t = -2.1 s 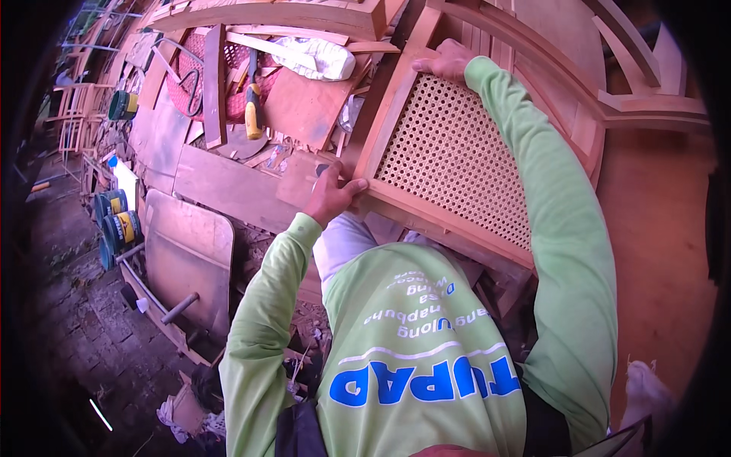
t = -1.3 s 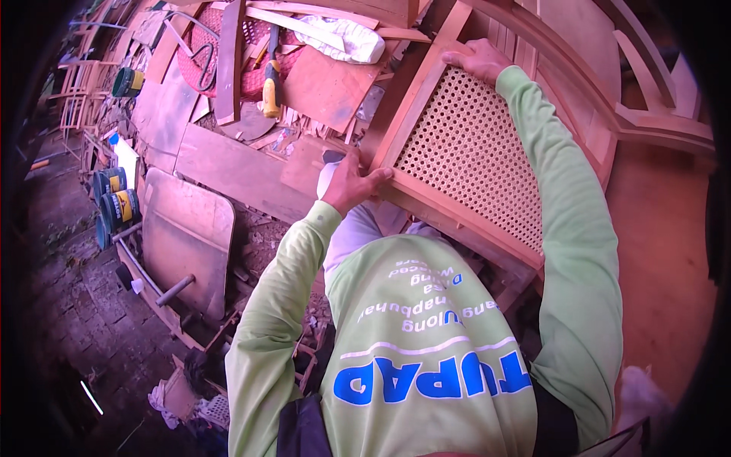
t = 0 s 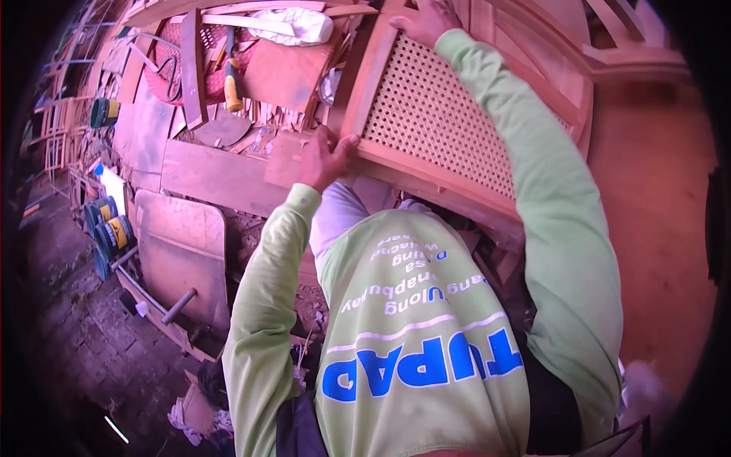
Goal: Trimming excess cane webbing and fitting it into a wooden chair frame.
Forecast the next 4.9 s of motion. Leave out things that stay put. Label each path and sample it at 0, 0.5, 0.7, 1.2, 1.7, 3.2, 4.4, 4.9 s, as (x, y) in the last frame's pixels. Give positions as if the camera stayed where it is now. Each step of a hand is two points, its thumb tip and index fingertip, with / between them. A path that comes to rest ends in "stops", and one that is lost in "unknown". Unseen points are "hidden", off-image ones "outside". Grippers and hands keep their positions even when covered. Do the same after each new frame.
thin mitered wooden trim strip: hidden (561, 171) (561, 171) (561, 171) (561, 171) (561, 171) (531, 161) (535, 157)
left hand: (356, 137)/(337, 144) (360, 141)/(335, 148) (360, 146)/(336, 146) (358, 143)/(336, 146) (362, 140)/(332, 141) (372, 78)/(352, 81) (330, 70)/(317, 80) (329, 61)/(318, 71)
right hand: (393, 23)/(412, 15) (432, 174)/(451, 169) (432, 178)/(450, 169) (447, 183)/(449, 170) (450, 180)/(460, 169) (461, 188)/(467, 180) (517, 157)/(529, 163) (524, 152)/(538, 158)

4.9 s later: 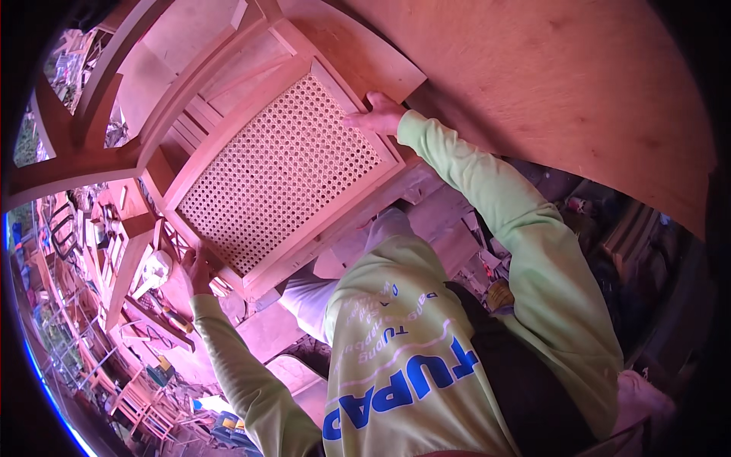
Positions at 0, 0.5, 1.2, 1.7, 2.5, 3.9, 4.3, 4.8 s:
thin mitered wooden trim strip: (352, 112) (358, 112) (372, 102) (380, 98) (368, 99) (343, 103) stops
left hand: (198, 240)/(203, 249) (199, 238)/(205, 248) (213, 227)/(215, 235) (216, 225)/(216, 233) (212, 225)/(214, 233) (214, 219)/(214, 218) (215, 220)/(215, 220) (216, 218)/(220, 216)
right hand: (337, 126)/(372, 95) (360, 142)/(384, 106) (363, 104)/(382, 88) (351, 90)/(366, 83) (340, 86)/(358, 76) (300, 87)/(306, 60) (192, 192)/(209, 163) (196, 196)/(202, 168)

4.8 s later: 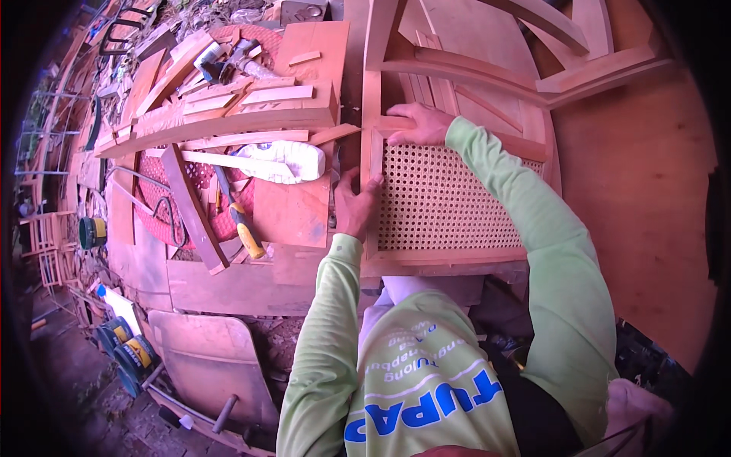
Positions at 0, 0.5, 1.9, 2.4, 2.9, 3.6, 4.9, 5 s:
thin mitered wooden trim strip: (545, 199) (545, 199) (545, 199) (545, 199) (525, 199) (523, 198) stops
left hand: (378, 176)/(363, 173) (369, 170)/(350, 173) (364, 164)/(354, 164) (348, 156)/(345, 165) (335, 151)/(329, 165) (325, 145)/(324, 150) (322, 143)/(318, 153) (330, 145)/(324, 154)
right hand: (385, 144)/(389, 124) (383, 147)/(390, 112) (379, 148)/(386, 117) (373, 136)/(379, 113) (509, 196)/(520, 190) (504, 187)/(516, 176) (500, 185)/(511, 175) (498, 191)/(510, 180)

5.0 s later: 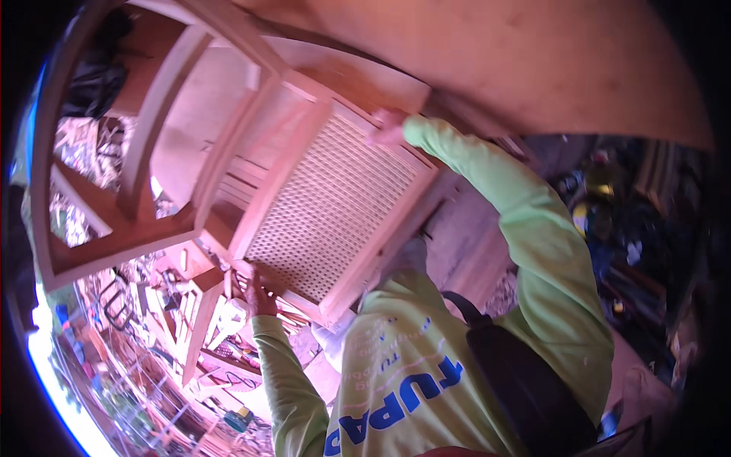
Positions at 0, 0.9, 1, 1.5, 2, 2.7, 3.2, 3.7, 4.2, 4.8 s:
thin mitered wooden trim strip: (379, 135) (380, 127) (379, 128) (375, 127) (380, 127) (379, 125) (378, 125) (383, 119) (402, 126) (397, 179)
left hand: (250, 267)/(258, 269) (278, 251)/(261, 251) (286, 214)/(271, 209) (291, 179)/(280, 174) (292, 178)/(281, 174) (294, 178)/(282, 169) (296, 174)/(284, 166) (295, 176)/(287, 165) (377, 170)/(358, 139) (383, 192)/(390, 175)
right hand: (366, 149)/(375, 118) (367, 126)/(376, 108) (367, 124)/(380, 111) (368, 125)/(377, 116) (372, 125)/(377, 110) (370, 123)/(380, 112) (371, 118)/(380, 111) (373, 113)/(378, 100) (431, 102)/(417, 88) (414, 187)/(399, 172)

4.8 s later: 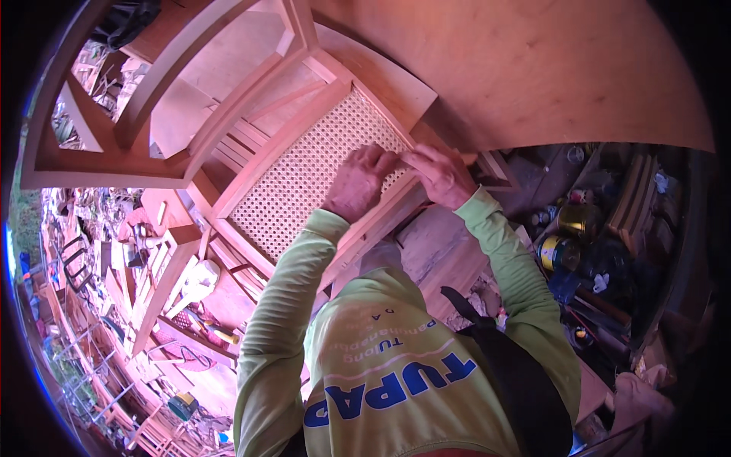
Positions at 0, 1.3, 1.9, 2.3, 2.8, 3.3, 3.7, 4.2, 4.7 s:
thin mitered wooden trim strip: (404, 158) (383, 121) (380, 121) (381, 119) (381, 122) (385, 119) (380, 120) (376, 118) (367, 119)
left hand: (384, 174)/(394, 159) (294, 145)/(310, 119) (297, 140)/(312, 120) (364, 186)/(379, 169) (396, 204)/(397, 183) (409, 194)/(404, 166) (407, 188)/(400, 166) stops
right hand: (413, 174)/(403, 157) (388, 130)/(380, 110) (386, 127)/(381, 112) (382, 128)/(377, 112) (384, 131)/(377, 115) (382, 122)/(376, 108) (374, 120)/(371, 108) (372, 120)/(369, 110) (364, 127)/(366, 116)

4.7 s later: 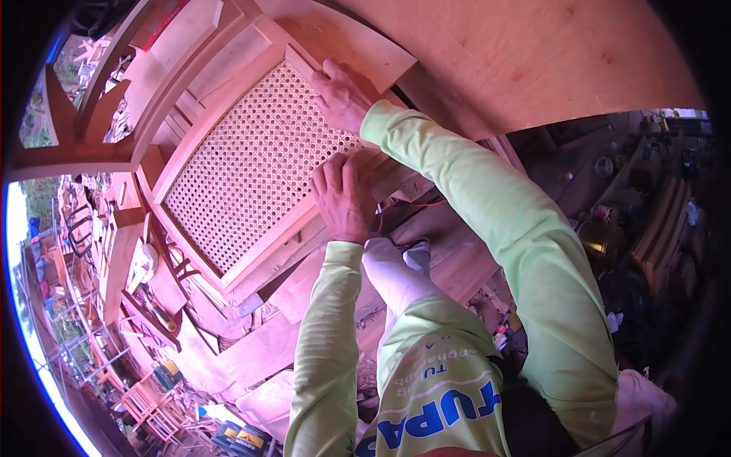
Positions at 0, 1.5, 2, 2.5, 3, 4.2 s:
right hand: (319, 100)/(322, 87) (319, 106)/(315, 78) (340, 142)/(354, 127) (346, 136)/(351, 126) (351, 132)/(356, 132) (355, 108)/(367, 94)

